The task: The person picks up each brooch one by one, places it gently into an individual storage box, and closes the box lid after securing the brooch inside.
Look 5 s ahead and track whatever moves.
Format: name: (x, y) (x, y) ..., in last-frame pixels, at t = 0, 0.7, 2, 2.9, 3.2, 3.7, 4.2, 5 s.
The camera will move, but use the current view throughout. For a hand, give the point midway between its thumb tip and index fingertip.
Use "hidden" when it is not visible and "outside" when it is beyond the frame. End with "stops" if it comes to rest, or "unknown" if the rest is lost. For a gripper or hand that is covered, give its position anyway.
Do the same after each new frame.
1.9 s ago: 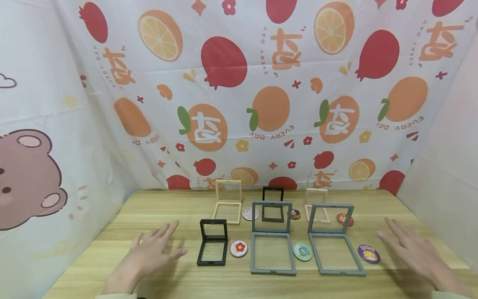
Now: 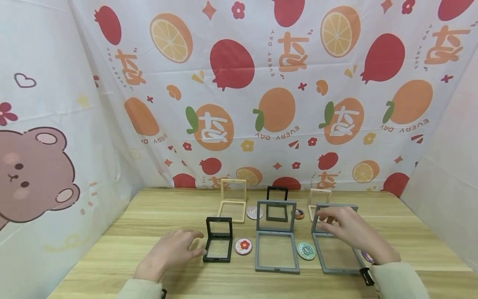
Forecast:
left hand: (192, 247) (197, 251) (196, 252) stops
right hand: (303, 223) (280, 234) (249, 236) (237, 242) (234, 246) (227, 248) stops

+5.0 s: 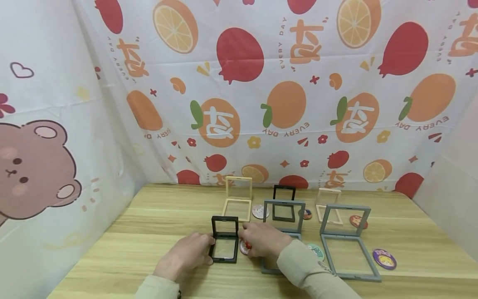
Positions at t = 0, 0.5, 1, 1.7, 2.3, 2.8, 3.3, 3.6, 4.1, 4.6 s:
white round brooch with red flower: (247, 247) (242, 247) (240, 247) (234, 249) (229, 248) (226, 248) stops
left hand: (200, 256) (200, 256) (200, 256) (199, 257) (200, 257) (199, 258) (199, 258) (200, 253) (196, 220) (199, 218)
right hand: (233, 250) (228, 253) (227, 254) (221, 257) (219, 255) (215, 254) (213, 255) (217, 251) (223, 229) (220, 220)

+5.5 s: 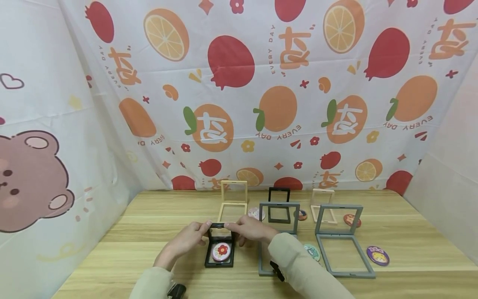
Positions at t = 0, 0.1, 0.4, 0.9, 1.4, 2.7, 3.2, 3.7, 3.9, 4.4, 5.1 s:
left hand: (199, 228) (200, 229) (200, 232) (201, 237) (201, 238) (201, 248) (199, 253) (199, 257) (199, 259) (199, 260) (198, 263)
right hand: (216, 234) (216, 235) (216, 237) (215, 239) (214, 240) (213, 250) (213, 253) (214, 255) (214, 256) (216, 262) (215, 262)

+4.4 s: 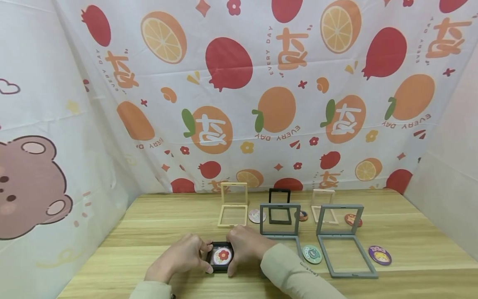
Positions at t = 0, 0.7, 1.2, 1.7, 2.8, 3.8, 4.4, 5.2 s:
left hand: (200, 263) (199, 267) (200, 263) (203, 258) (217, 251) (231, 248) (238, 248) (244, 250)
right hand: (217, 265) (217, 265) (217, 262) (216, 262) (237, 248) (261, 245) (279, 243) (292, 245)

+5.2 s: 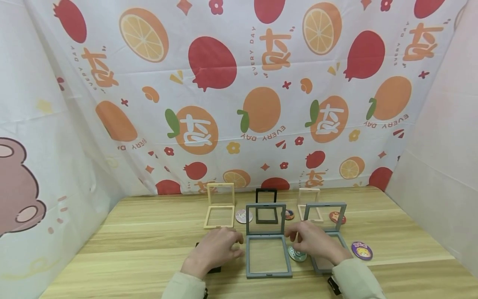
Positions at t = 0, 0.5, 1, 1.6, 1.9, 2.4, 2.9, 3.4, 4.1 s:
left hand: (230, 251) (231, 253) (233, 258) (235, 261) (236, 262) (236, 266) (237, 268) stops
right hand: (278, 244) (279, 241) (282, 245) (281, 248) (282, 249) (282, 253) (283, 257) (282, 255) (280, 255)

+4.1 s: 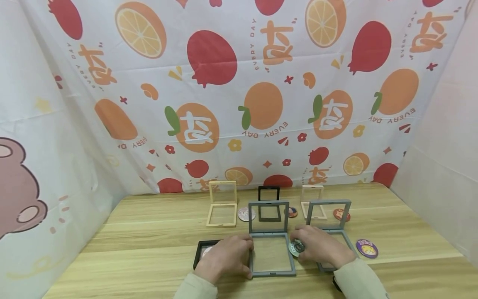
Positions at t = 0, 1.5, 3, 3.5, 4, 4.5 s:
mint green round brooch: (297, 248) (289, 248) (272, 251) stops
left hand: (240, 269) (241, 269) (240, 268) (240, 269) (239, 268) (235, 242)
right hand: (283, 253) (276, 256) (258, 259) (259, 259) (258, 259) (268, 242)

